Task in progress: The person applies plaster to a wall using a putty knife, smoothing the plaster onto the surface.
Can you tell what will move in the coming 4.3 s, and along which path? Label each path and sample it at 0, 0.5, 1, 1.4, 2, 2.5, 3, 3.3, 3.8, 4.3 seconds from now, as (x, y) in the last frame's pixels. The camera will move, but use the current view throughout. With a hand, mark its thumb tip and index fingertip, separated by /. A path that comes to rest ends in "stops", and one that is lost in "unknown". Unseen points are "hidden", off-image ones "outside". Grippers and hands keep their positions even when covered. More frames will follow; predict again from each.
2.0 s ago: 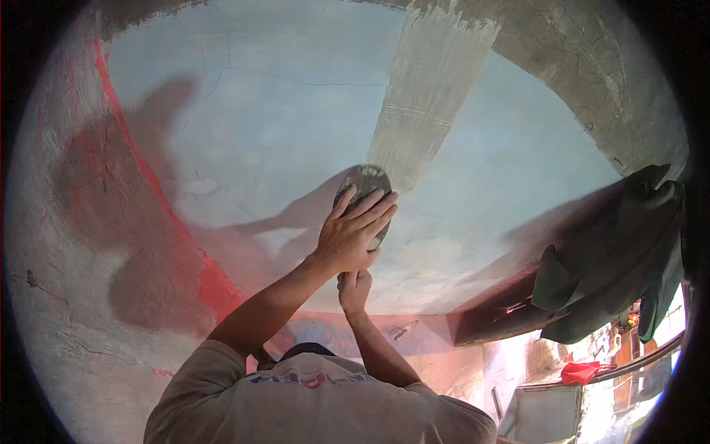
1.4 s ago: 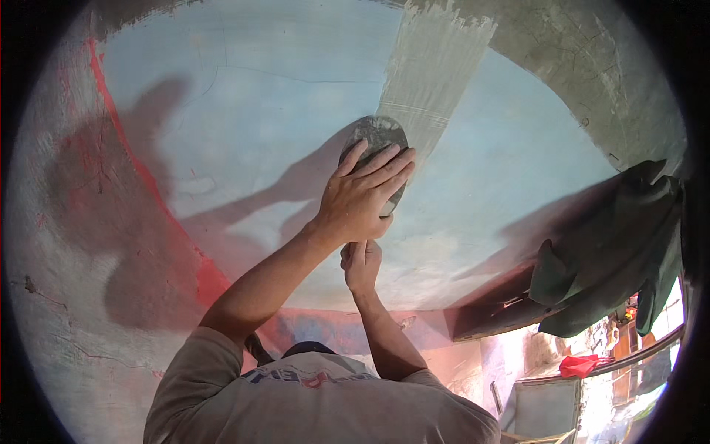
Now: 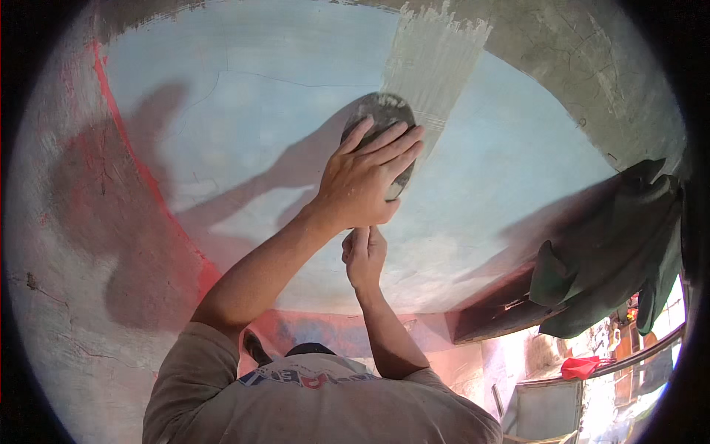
oval metal plastering trowel: (378, 148) (382, 139) (378, 144) (391, 100) (383, 127) (387, 106) (393, 86) (398, 96) (377, 180) (362, 230)
left hand: (390, 195)/(419, 151) (394, 186)/(425, 141) (390, 192)/(419, 146) (405, 151)/(436, 103) (402, 171)/(426, 124) (400, 153)/(435, 103) (409, 130)/(443, 81) (410, 139)/(447, 94) (395, 221)/(410, 182) (353, 251)/(351, 249)
right hand: (364, 219)/(349, 235) (366, 214)/(350, 230) (364, 219)/(349, 234) (376, 183)/(355, 201) (367, 204)/(348, 215) (371, 185)/(349, 197) (377, 166)/(356, 182) (379, 172)/(356, 188) (365, 235)/(350, 251) (353, 268)/(341, 278)

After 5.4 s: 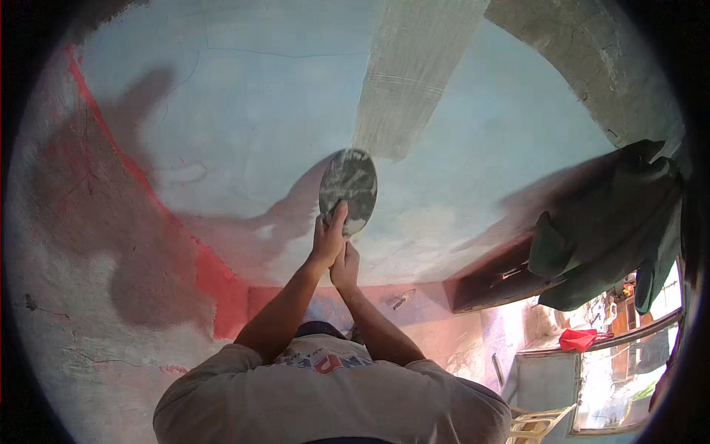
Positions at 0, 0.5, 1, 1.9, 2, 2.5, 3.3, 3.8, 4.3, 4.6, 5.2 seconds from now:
oval metal plastering trowel: (348, 193) (353, 181) (348, 195) (351, 194) (352, 196) (353, 181) (344, 200) (347, 188) (351, 164) (350, 178) (360, 127)
left hand: (342, 204)/(346, 206) (345, 194)/(348, 195) (342, 206)/(341, 212) (346, 201)/(346, 203) (348, 203)/(348, 204) (344, 193)/(347, 194) (339, 206)/(342, 208) (343, 198)/(341, 200) (345, 180)/(344, 183) (349, 187)/(352, 190) (353, 144)/(358, 154)
right hand: (341, 238)/(331, 246) (345, 232)/(333, 243) (341, 241)/(330, 253) (342, 238)/(332, 251) (344, 240)/(333, 251) (342, 233)/(331, 245) (335, 243)/(323, 256) (337, 235)/(325, 250) (339, 222)/(327, 238) (340, 229)/(329, 247) (347, 196)/(334, 215)

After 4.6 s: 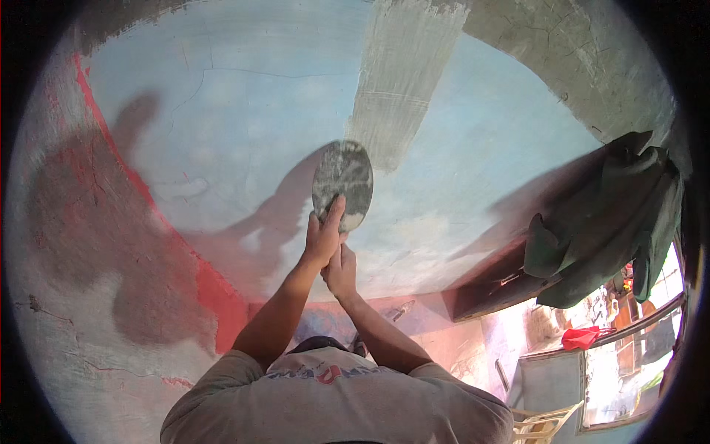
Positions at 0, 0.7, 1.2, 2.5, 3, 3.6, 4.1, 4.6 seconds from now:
oval metal plastering trowel: (343, 188) (351, 138) (357, 142) (362, 123) (367, 111) (361, 115) (360, 105) (363, 104)
left hand: (343, 195)/(345, 199) (344, 153)/(350, 163) (352, 156)/(357, 168) (355, 138)/(361, 150) (361, 127)/(368, 139) (360, 121)/(365, 136) (361, 109)/(365, 116) (362, 101)/(362, 105)
right hand: (336, 238)/(325, 256) (341, 204)/(329, 223) (345, 209)/(334, 227) (349, 192)/(342, 212) (355, 184)/(345, 204) (351, 181)/(341, 206) (348, 174)/(340, 193) (351, 169)/(336, 194)

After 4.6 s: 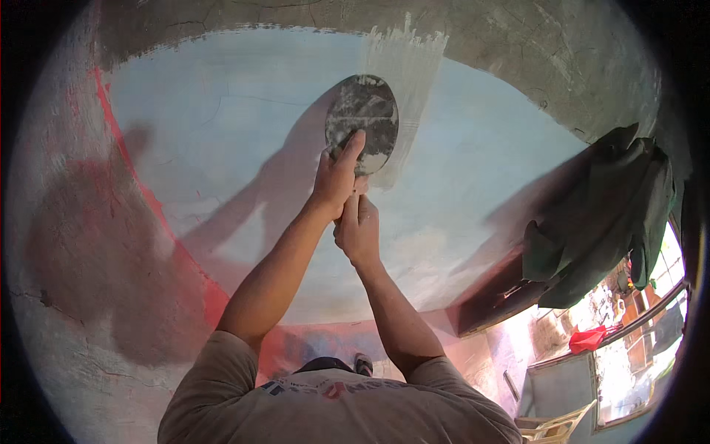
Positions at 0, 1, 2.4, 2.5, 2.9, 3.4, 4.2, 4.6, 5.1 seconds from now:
oval metal plastering trowel: (362, 127) (371, 92) (378, 87) (375, 104) (378, 102) (381, 94) (392, 82) (391, 89) (358, 193)
left hand: (361, 124)/(361, 128) (367, 98)/(365, 107) (377, 96)/(377, 105) (379, 106)/(379, 113) (376, 100)/(376, 106) (378, 100)/(380, 115) (392, 85)/(399, 111) (389, 94)/(395, 116) (357, 199)/(361, 209)
right hand: (353, 185)/(341, 209) (354, 162)/(345, 188) (365, 157)/(349, 172) (364, 167)/(351, 179) (363, 165)/(354, 174) (368, 161)/(365, 168) (393, 150)/(388, 167) (389, 156)/(389, 170) (356, 242)/(343, 255)

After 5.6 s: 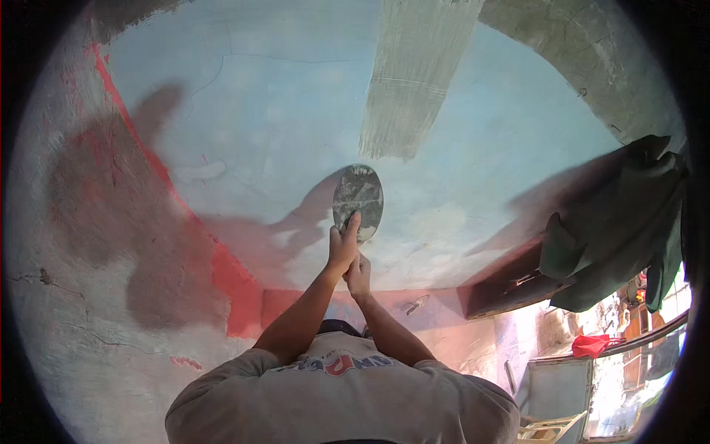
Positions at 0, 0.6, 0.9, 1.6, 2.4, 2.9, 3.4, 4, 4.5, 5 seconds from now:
oval metal plastering trowel: (358, 204) (360, 189) (360, 198) (360, 192) (357, 201) (361, 191) (361, 184) (364, 193) (366, 178) (369, 165)
left hand: (356, 213)/(351, 220) (356, 202)/(359, 203) (355, 207)/(359, 210) (357, 206)/(363, 209) (354, 209)/(358, 212) (358, 202)/(362, 204) (357, 193)/(366, 201) (360, 197)/(368, 202) (360, 190)/(367, 192) (363, 180)/(371, 184)
right hand: (356, 247)/(344, 260) (356, 239)/(344, 248) (358, 243)/(346, 253) (356, 244)/(346, 254) (353, 248)/(341, 256) (356, 243)/(343, 253) (357, 237)/(345, 250) (361, 239)/(347, 251) (359, 235)/(351, 241) (362, 225)/(354, 231)

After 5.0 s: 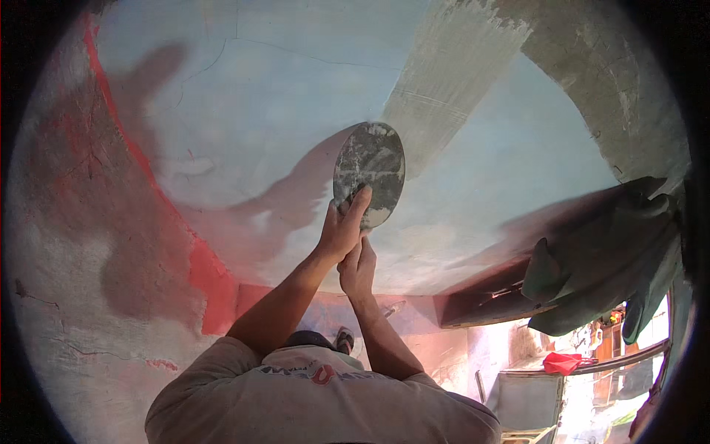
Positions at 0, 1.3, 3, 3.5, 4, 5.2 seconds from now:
oval metal plastering trowel: (369, 176) (380, 152) (395, 131) (403, 120) (411, 121) (413, 100)
left hand: (364, 194)/(370, 198) (377, 167)/(383, 176) (386, 155)/(387, 163) (403, 139)/(407, 149) (404, 135)/(407, 154) (405, 118)/(407, 132)
right hand: (355, 239)/(345, 243) (364, 220)/(349, 230) (372, 207)/(355, 212) (382, 197)/(367, 212) (386, 195)/(371, 204) (385, 182)/(368, 199)

